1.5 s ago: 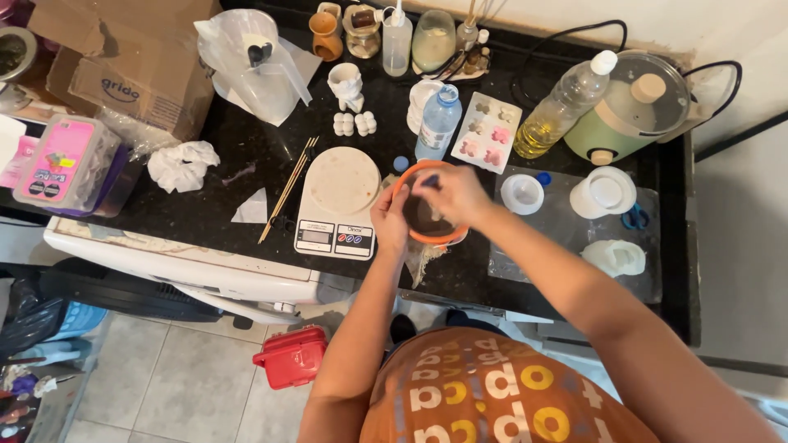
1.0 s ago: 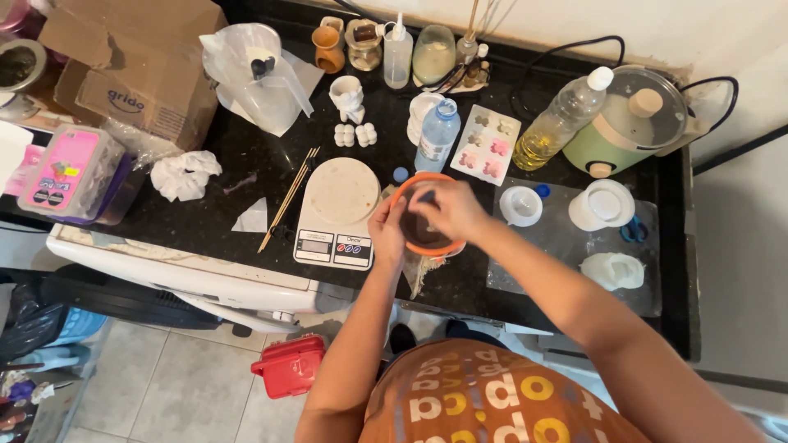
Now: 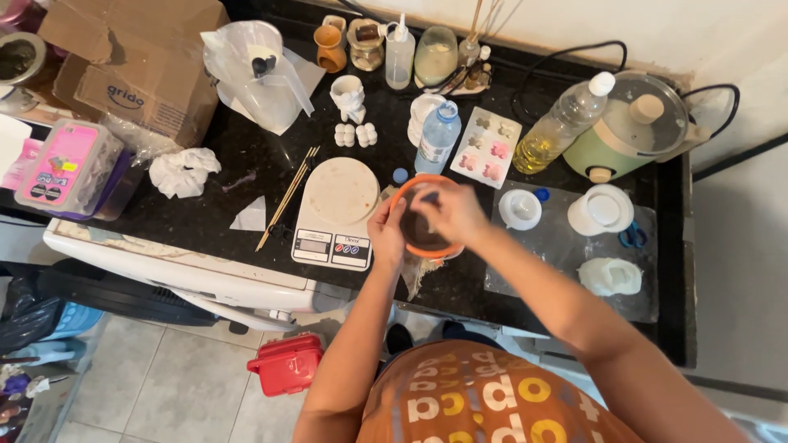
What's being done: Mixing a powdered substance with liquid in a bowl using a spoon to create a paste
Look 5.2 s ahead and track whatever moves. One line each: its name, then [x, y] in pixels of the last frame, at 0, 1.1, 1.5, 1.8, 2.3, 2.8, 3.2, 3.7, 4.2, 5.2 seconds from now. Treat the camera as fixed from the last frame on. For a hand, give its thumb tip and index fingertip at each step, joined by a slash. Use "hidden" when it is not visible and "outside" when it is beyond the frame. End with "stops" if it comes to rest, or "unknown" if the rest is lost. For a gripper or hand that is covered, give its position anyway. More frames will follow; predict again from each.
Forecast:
orange mixing bowl: [428, 217] [432, 210] [434, 216] [440, 221] [445, 227] [445, 228] [444, 228] [442, 229] [437, 222] [431, 216]
spoon with dark blue handle: [431, 201] [439, 234] [439, 234] [439, 234] [439, 234] [439, 234] [439, 234] [439, 234] [439, 234] [416, 218]
light blue plastic water bottle: [437, 140] [468, 125] [522, 198] [527, 237] [534, 252] [530, 251] [528, 250] [526, 249] [517, 141] [441, 138]
left hand: [406, 196]/[405, 191] [408, 194]/[405, 186] [412, 201]/[407, 193] [420, 207]/[415, 196] [428, 214]/[423, 201] [430, 216]/[425, 202] [429, 218]/[423, 203] [427, 216]/[421, 202] [418, 211]/[412, 198] [410, 202]/[405, 193]
right hand: [415, 210]/[416, 206] [446, 137]/[484, 99] [505, 219]/[498, 161] [509, 258]/[495, 211] [508, 266]/[500, 223] [504, 267]/[497, 223] [502, 267]/[495, 224] [501, 266]/[491, 221] [485, 157]/[516, 103] [446, 242]/[437, 236]

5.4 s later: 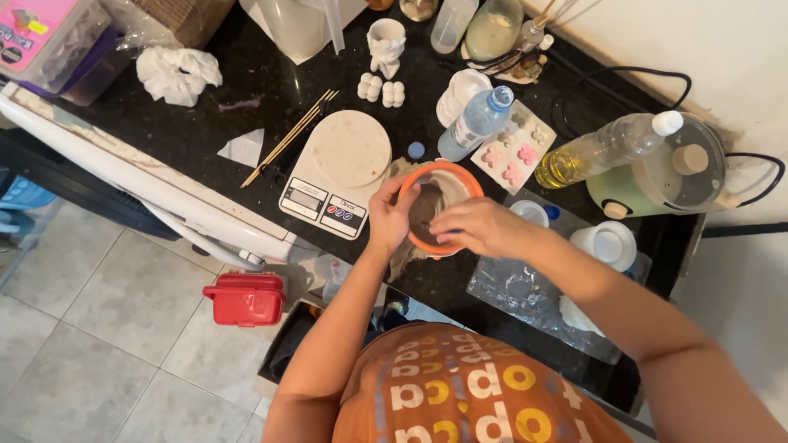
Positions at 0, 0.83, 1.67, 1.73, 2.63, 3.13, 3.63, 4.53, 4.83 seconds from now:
spoon with dark blue handle: [445, 230] [450, 239] [437, 227] [438, 213] [465, 202] [494, 213] [500, 222] [481, 251] [480, 202]
right hand: [440, 237]/[432, 234] [443, 239]/[438, 234] [426, 224]/[425, 219] [427, 208]/[426, 203] [452, 196]/[453, 191] [451, 199]/[452, 195] [447, 207]/[450, 203] [450, 239]/[449, 237] [450, 196]/[450, 193]

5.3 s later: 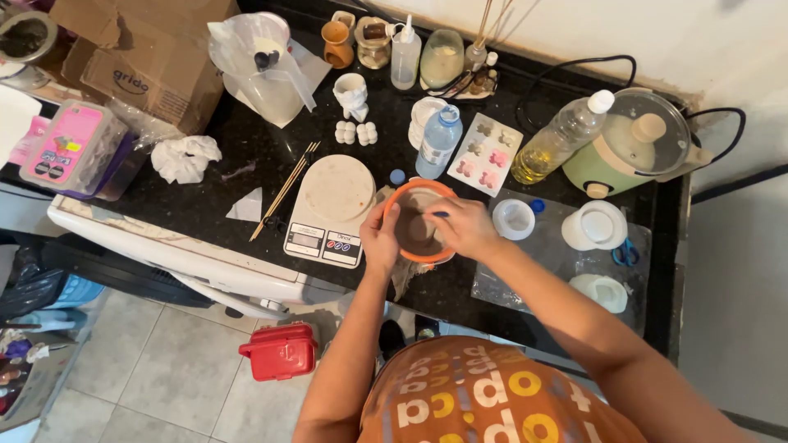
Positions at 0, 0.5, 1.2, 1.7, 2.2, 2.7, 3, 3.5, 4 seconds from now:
spoon with dark blue handle: [437, 217] [441, 245] [448, 206] [451, 200] [432, 237] [449, 205] [435, 233] [446, 213] [440, 207]
right hand: [428, 221]/[427, 219] [432, 244]/[428, 242] [441, 205]/[442, 204] [440, 203]/[438, 198] [428, 237]/[425, 233] [437, 208]/[435, 204] [428, 237]/[423, 240] [440, 223]/[439, 221] [431, 214]/[433, 213]

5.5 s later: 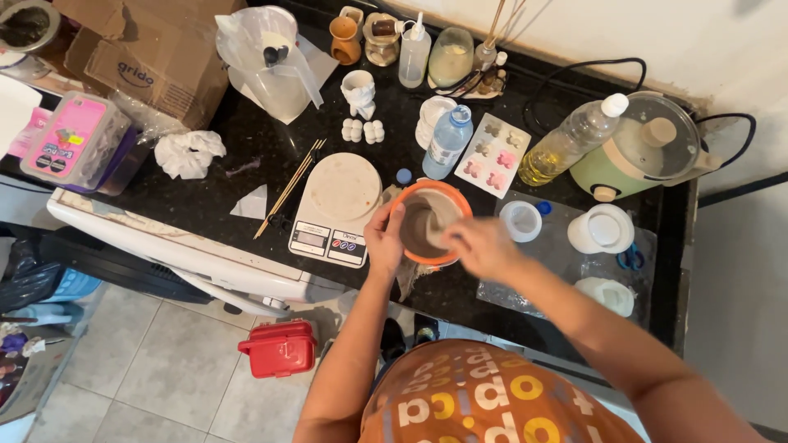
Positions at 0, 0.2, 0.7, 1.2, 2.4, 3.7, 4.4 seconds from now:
orange mixing bowl: [431, 223] [432, 223] [429, 222] [434, 237] [433, 238] [435, 232] [440, 238]
spoon with dark blue handle: [440, 230] [439, 224] [438, 210] [451, 231] [448, 253] [457, 217] [450, 222]
left hand: [405, 203]/[405, 197] [404, 203]/[405, 199] [404, 205]/[405, 200] [415, 224]/[410, 211] [406, 222]/[405, 209] [408, 220]/[404, 213] [415, 230]/[408, 221]
right hand: [439, 240]/[440, 240] [420, 226]/[419, 223] [431, 217]/[428, 214] [446, 243]/[443, 240] [448, 264]/[441, 264] [448, 217]/[455, 215] [461, 250]/[454, 247]

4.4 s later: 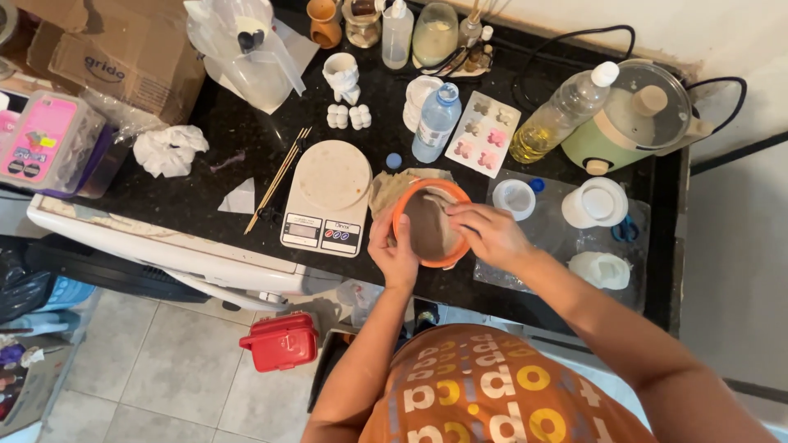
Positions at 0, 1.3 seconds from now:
left hand: [408, 217]/[400, 207] [419, 196]/[413, 180]

